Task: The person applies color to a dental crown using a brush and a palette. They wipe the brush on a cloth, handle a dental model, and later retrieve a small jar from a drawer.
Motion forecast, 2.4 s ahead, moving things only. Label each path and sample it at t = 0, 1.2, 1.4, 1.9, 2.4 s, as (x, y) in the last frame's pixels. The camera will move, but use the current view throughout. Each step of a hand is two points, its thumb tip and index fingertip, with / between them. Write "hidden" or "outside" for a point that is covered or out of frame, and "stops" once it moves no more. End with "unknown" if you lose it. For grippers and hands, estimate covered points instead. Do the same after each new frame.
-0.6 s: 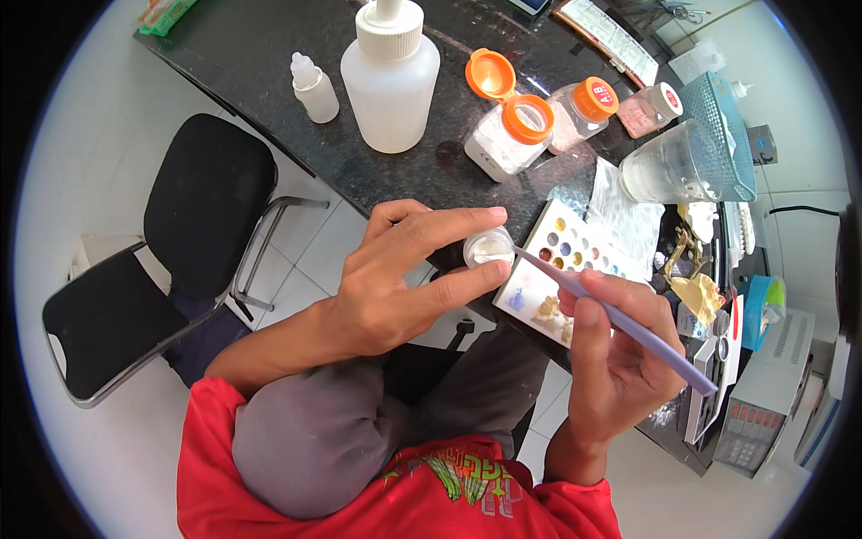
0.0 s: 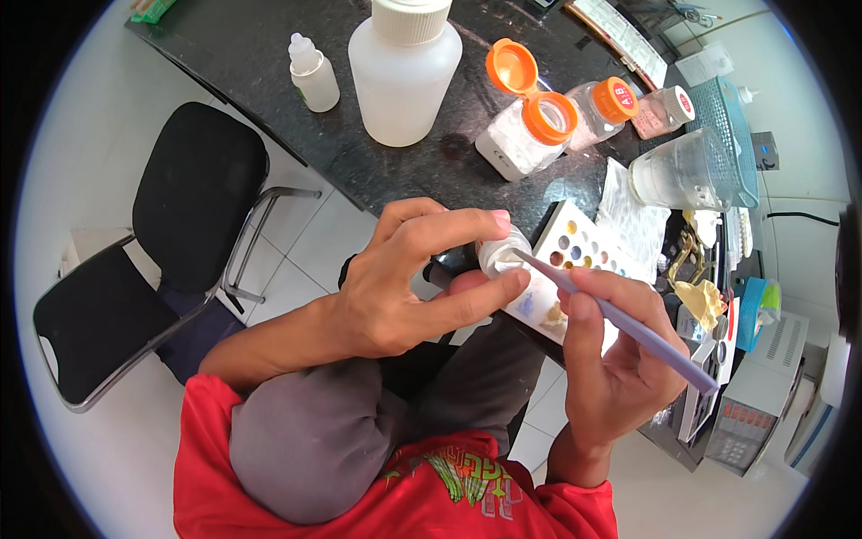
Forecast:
purple plastic spatula: (617, 318) (622, 289) (619, 288) (620, 301) (629, 323)
right hand: (568, 295)/(579, 272) (579, 278)/(587, 257) (577, 278)/(583, 256) (573, 285)/(583, 263) (586, 301)/(592, 277)

